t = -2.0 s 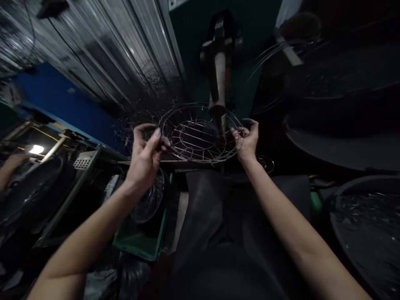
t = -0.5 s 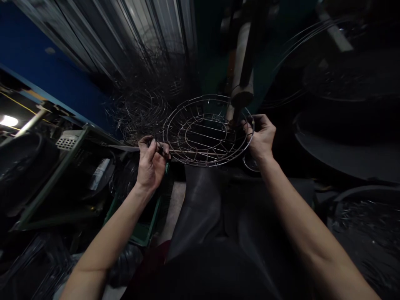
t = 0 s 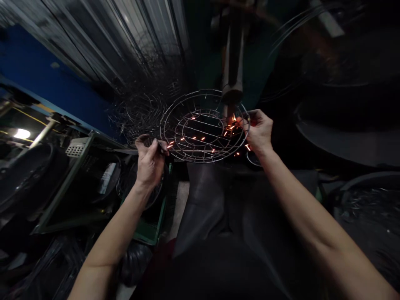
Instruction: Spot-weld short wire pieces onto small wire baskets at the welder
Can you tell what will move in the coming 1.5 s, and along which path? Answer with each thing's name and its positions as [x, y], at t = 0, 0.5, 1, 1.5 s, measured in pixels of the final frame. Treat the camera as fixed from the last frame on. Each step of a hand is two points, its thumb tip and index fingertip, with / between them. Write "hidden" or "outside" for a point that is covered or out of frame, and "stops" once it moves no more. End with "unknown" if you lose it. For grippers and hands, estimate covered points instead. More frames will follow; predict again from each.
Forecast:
round wire basket with barred base: [204, 127] [199, 138] [217, 191] [228, 188]
left hand: [159, 141]/[151, 138] [185, 126]/[173, 119] [220, 152]/[216, 144] [210, 177]/[216, 175]
right hand: [238, 119]/[242, 118] [223, 135]/[229, 121] [211, 165]/[212, 164] [216, 164]/[220, 166]

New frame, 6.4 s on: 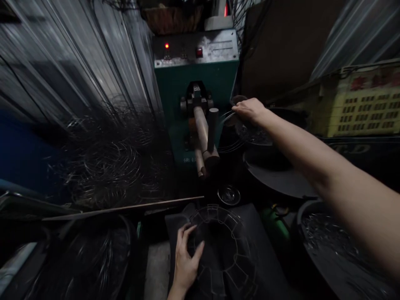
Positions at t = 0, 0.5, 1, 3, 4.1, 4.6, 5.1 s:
round ribbed wire basket frame: [219, 248] [237, 240] [238, 237] [236, 219] [234, 238] stops
large wire ring: [233, 114] [240, 168] [250, 245] [241, 211] [255, 243] [255, 243] hidden
left hand: [200, 242]/[196, 228] [200, 208]/[201, 198] [195, 230]/[196, 219] [187, 224]/[191, 210] [121, 245]/[117, 246] unknown

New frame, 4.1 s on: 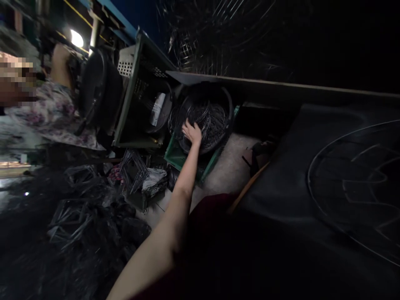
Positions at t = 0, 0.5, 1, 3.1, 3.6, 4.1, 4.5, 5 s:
round ribbed wire basket frame: [372, 187] [372, 187] [372, 187] [338, 143] [371, 154] [385, 162] [378, 165] [371, 161]

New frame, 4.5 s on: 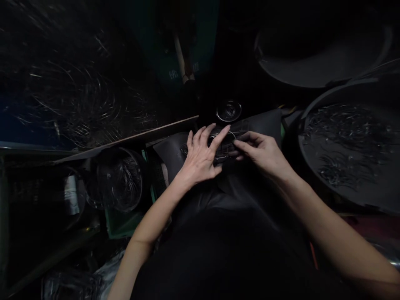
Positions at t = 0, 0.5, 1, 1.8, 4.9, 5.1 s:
round ribbed wire basket frame: [219, 147] [217, 146] [207, 118] [206, 103] [217, 139] [219, 133]
short bent wire piece: [233, 137] [223, 140] [209, 116] [208, 103] hidden hidden
left hand: [221, 162]/[226, 129] [213, 156]/[215, 132] [201, 133]/[199, 111] [200, 119]/[197, 98] [206, 148]/[203, 127] [208, 143]/[209, 123]
right hand: [231, 142]/[235, 143] [224, 145]/[226, 145] [210, 123]/[211, 122] [209, 110]/[209, 110] unknown

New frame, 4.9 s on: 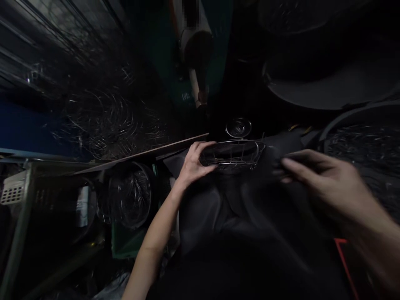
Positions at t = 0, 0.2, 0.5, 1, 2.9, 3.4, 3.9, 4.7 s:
round ribbed wire basket frame: [229, 155] [232, 150] [230, 139] [223, 126] [215, 155] [227, 158] [227, 144] [222, 131]
short bent wire piece: hidden [241, 148] [230, 136] [225, 125] hidden hidden hidden hidden
short bent wire piece: hidden hidden hidden hidden hidden hidden [234, 134] [225, 130]
left hand: [217, 163]/[215, 143] [219, 159]/[221, 140] [220, 150]/[219, 132] [216, 140]/[215, 122] [209, 166]/[206, 141] [210, 168]/[197, 143] [217, 152]/[219, 133] [215, 142]/[215, 125]

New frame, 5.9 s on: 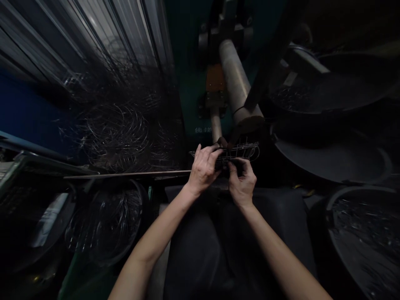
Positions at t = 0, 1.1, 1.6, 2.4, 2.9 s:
round ribbed wire basket frame: [226, 156] [228, 192] [210, 188] [224, 174] [224, 163]
short bent wire piece: hidden hidden hidden [227, 171] [227, 161]
left hand: [221, 165]/[222, 151] [215, 200]/[209, 169] [195, 194]/[187, 172] [216, 182]/[222, 168] [216, 170]/[222, 158]

